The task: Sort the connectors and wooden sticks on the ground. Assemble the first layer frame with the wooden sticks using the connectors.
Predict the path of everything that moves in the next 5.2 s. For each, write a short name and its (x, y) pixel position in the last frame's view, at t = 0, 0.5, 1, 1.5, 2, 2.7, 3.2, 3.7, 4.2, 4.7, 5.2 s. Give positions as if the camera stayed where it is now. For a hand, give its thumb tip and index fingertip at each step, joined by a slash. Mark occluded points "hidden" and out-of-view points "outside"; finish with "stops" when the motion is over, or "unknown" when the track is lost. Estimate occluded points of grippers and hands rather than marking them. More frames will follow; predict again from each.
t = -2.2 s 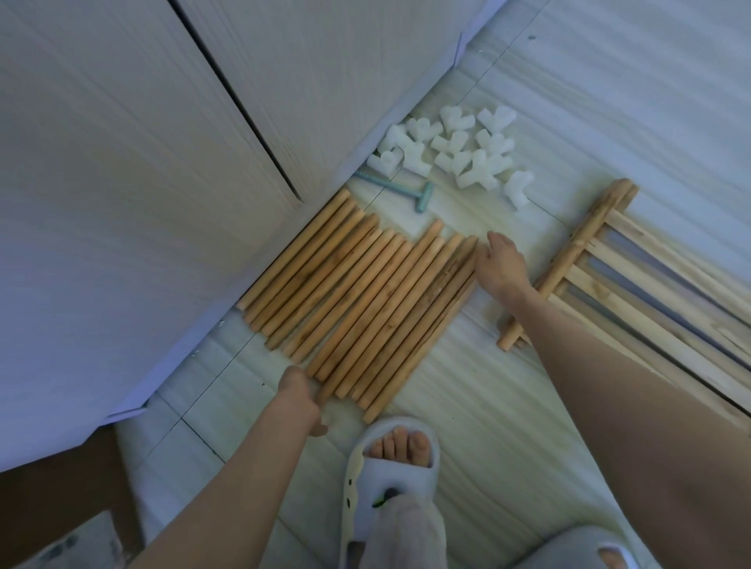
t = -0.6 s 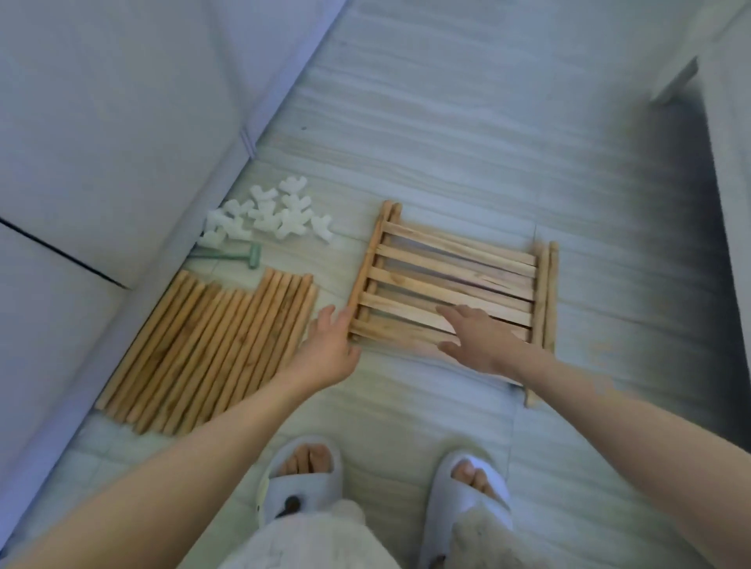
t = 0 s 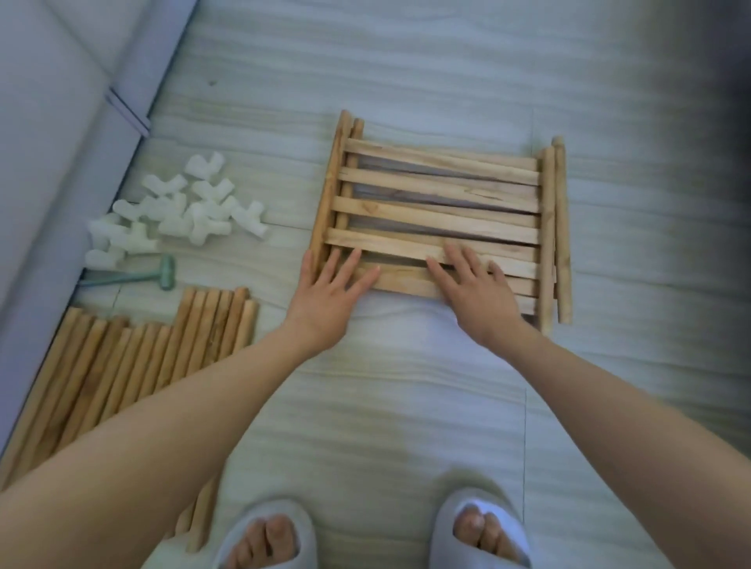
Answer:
slatted wooden shelf panel: (437, 219) (441, 236) (430, 241) (428, 207) (468, 209) (472, 215) (427, 245) (490, 256) (493, 288) (476, 394) (490, 420)
white plastic connector: (249, 218) (249, 218) (259, 218) (257, 229) (194, 155) (327, 109) (293, 227) (168, 112) (159, 256) (160, 331) (173, 375)
left hand: (344, 295)/(378, 256) (317, 314)/(328, 297) (253, 229)/(246, 201) (250, 240)/(250, 232) (262, 132)/(243, 150) (357, 113)/(364, 44) (300, 238)/(296, 187) (190, 103)/(165, 38) (158, 277)/(154, 214) (150, 351)/(153, 262) (246, 382)/(220, 299)
right hand: (458, 295)/(434, 253) (465, 316)/(458, 305) (398, 319)/(402, 296) (390, 271)/(408, 276) (401, 338)/(415, 336) (368, 336)/(395, 326) (446, 258)/(462, 221) (439, 193)/(449, 144) (462, 317)/(467, 244) (417, 372)/(436, 282) (426, 420)/(459, 307)

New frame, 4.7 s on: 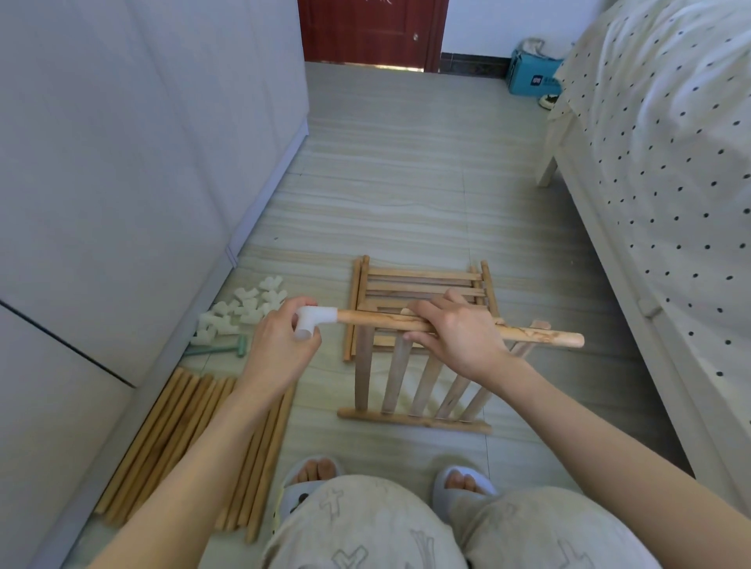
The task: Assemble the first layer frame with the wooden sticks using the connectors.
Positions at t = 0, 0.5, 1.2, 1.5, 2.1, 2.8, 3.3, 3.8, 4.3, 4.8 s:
slatted wooden shelf panel: (432, 370) (438, 375) (431, 375) (429, 376) (426, 380) (425, 388) (424, 379) (423, 382) (430, 336) (392, 345)
white plastic connector: (313, 319) (325, 325) (324, 348) (332, 353) (335, 358) (336, 370) (339, 362) (344, 365) (370, 250) (472, 258)
left hand: (312, 324)/(314, 297) (348, 326)/(341, 302) (353, 296)/(382, 319) (352, 299)/(387, 323) (368, 309)/(396, 338) (332, 309)/(370, 331) (360, 310)/(400, 340) (356, 306)/(390, 337) (348, 284)/(360, 272) (403, 300)/(406, 313)
right hand: (401, 331)/(406, 305) (403, 333)/(414, 312) (396, 353)/(427, 338) (395, 356)/(431, 341) (396, 358)/(432, 345) (395, 364)/(433, 350) (402, 359)/(438, 344) (402, 360)/(440, 345) (419, 283)/(448, 280) (460, 300)/(467, 291)

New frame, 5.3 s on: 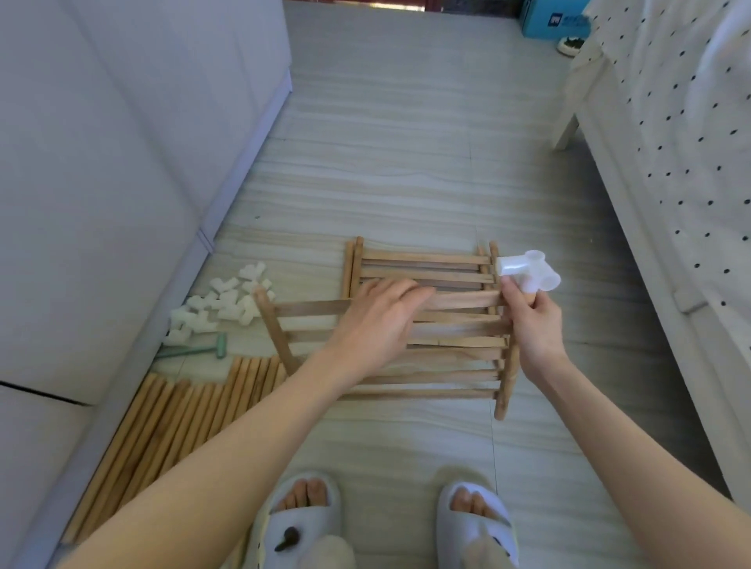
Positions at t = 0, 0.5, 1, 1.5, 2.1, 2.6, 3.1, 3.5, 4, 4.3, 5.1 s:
slatted wooden shelf panel: (393, 346) (365, 302) (349, 306) (350, 299) (348, 331) (346, 335) (362, 324) (407, 334) (406, 346) (402, 346) (394, 358)
white plastic connector: (529, 271) (494, 293) (486, 295) (480, 293) (481, 310) (480, 313) (506, 314) (551, 289) (551, 291) (546, 290) (530, 277)
round wooden stick: (212, 527) (212, 527) (250, 443) (233, 380) (367, 305) (378, 298) (394, 276) (428, 266) (415, 271) (402, 274) hidden
left hand: (406, 308)/(430, 289) (284, 381)/(294, 359) (280, 416)/(264, 401) (323, 360)/(328, 340) (379, 307)/(385, 290) (399, 309)/(396, 297) (441, 295)/(451, 272) (324, 286)/(315, 281) (329, 287)/(331, 289) (325, 299)/(326, 295) (313, 295)/(319, 299)
right hand: (504, 277)/(499, 286) (472, 290)/(466, 296) (459, 292)/(453, 300) (455, 290)/(448, 300) (452, 308)/(448, 323) (454, 310)/(451, 325) (474, 307)/(471, 333) (517, 290)/(518, 306) (520, 295)/(521, 310) (516, 295)/(508, 309) (407, 310)/(405, 310)

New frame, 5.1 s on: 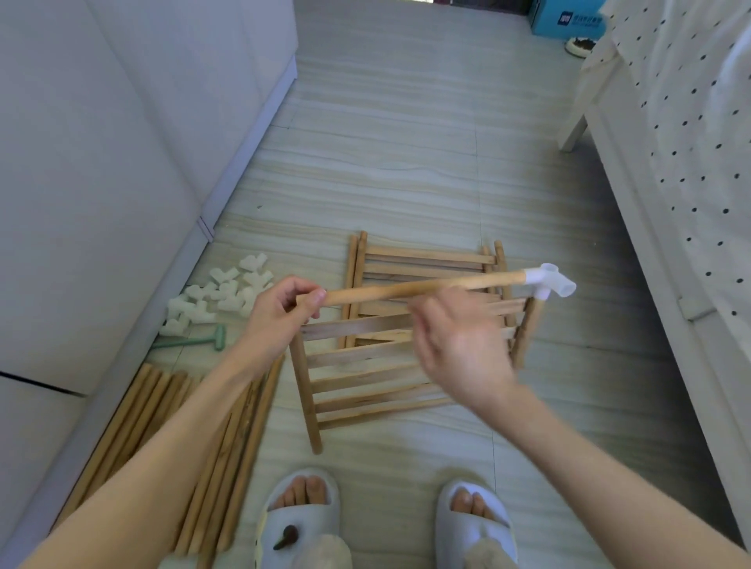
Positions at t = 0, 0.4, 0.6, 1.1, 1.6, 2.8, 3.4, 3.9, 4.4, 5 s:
slatted wooden shelf panel: (405, 358) (416, 353) (414, 318) (403, 292) (407, 297) (479, 400) (480, 400) (487, 405) (488, 419) (501, 410)
white plastic connector: (549, 280) (560, 283) (563, 268) (511, 240) (528, 249) (683, 397) (674, 385) (682, 391) (695, 397) (727, 437)
round wooden stick: (417, 287) (438, 284) (439, 265) (426, 243) (429, 253) (503, 356) (503, 346) (509, 350) (516, 356) (535, 366)
white plastic connector: hidden hidden (227, 297) (227, 297) (265, 315) (314, 358) (347, 366) (358, 359) (369, 359) (360, 353)
left hand: (323, 290)/(329, 295) (335, 282)/(344, 282) (280, 260)/(301, 258) (250, 315)/(248, 282) (270, 321)/(263, 313) (318, 342)/(304, 322) (353, 350)/(346, 309) (364, 340)/(355, 310) (372, 335)/(367, 313) (359, 330)/(355, 307)
right hand: (422, 310)/(418, 309) (360, 321)/(366, 322) (363, 294)/(364, 289) (353, 268)/(356, 268) (351, 277)/(354, 277) (405, 356)/(397, 332) (424, 365)/(411, 349) (409, 359)/(409, 339) (418, 354)/(424, 312) (433, 336)/(442, 320)

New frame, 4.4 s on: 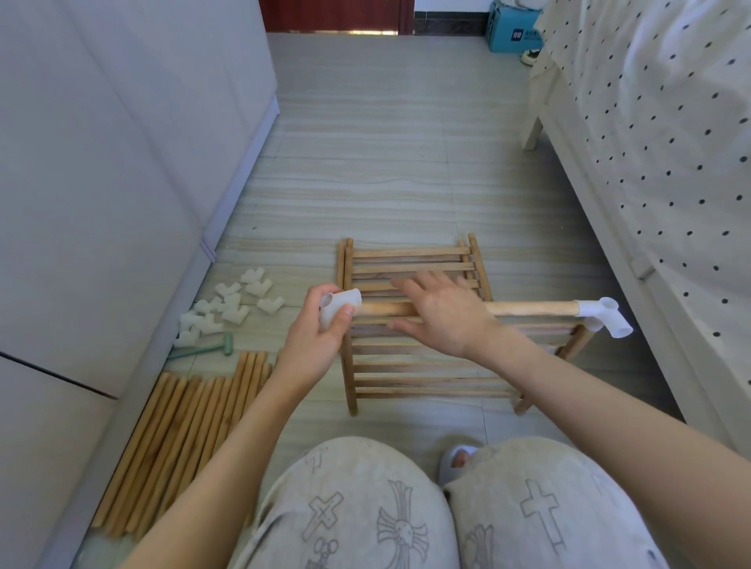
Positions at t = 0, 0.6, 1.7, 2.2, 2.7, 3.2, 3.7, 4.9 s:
slatted wooden shelf panel: (452, 361) (461, 352) (436, 359) (398, 325) (423, 329) (385, 343) (370, 352) (371, 338)
white plastic connector: (604, 316) (626, 340) (620, 334) (556, 368) (549, 386) (479, 399) (464, 408) (452, 401)
round wooden stick: (469, 309) (483, 312) (499, 306) (512, 294) (551, 330) (497, 359) (484, 370) (473, 370)
white plastic connector: (339, 305) (333, 303) (368, 287) (462, 226) (560, 251) (523, 304) (513, 324) (497, 324)
left hand: (349, 302)/(344, 287) (339, 300)/(334, 284) (394, 297)/(378, 254) (449, 254)/(433, 209) (500, 263)/(511, 227) (482, 294)/(488, 262) (481, 318)/(470, 303) (444, 321)/(409, 318)
right hand: (389, 316)/(393, 284) (398, 298)/(408, 287) (415, 295)/(424, 291) (501, 222)/(472, 268) (537, 244)/(519, 247) (507, 290)/(498, 297) (499, 294)/(489, 320) (509, 258)/(468, 300)

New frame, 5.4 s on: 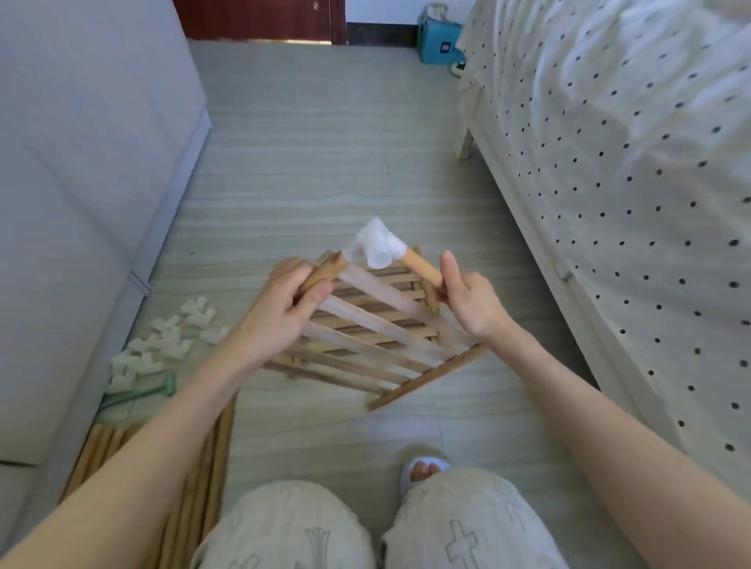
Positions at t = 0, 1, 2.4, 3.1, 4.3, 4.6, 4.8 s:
slatted wooden shelf panel: (370, 331) (362, 372) (375, 348) (388, 339) (375, 352) (363, 338) (349, 330)
white plastic connector: (435, 394) (499, 338) (424, 162) hidden (441, 418) (418, 390) (397, 369)
round wooden stick: (440, 282) (370, 339) (313, 272) (273, 414) (354, 425) (346, 392) (334, 374)
white plastic connector: (375, 244) hidden (196, 428) (199, 369) (264, 442) (273, 399) (265, 384)
left hand: (332, 279)/(321, 297) (312, 368)/(303, 366) (272, 374)/(291, 356) (197, 274)/(204, 243) (265, 332)/(257, 297) (258, 331)/(252, 315) (256, 326)/(249, 306)
right hand: (441, 251)/(440, 300) (403, 351)/(421, 336) (472, 261)/(489, 242) (321, 270)/(332, 251) (320, 305)/(308, 281) (302, 313)/(310, 304) (294, 309)/(301, 300)

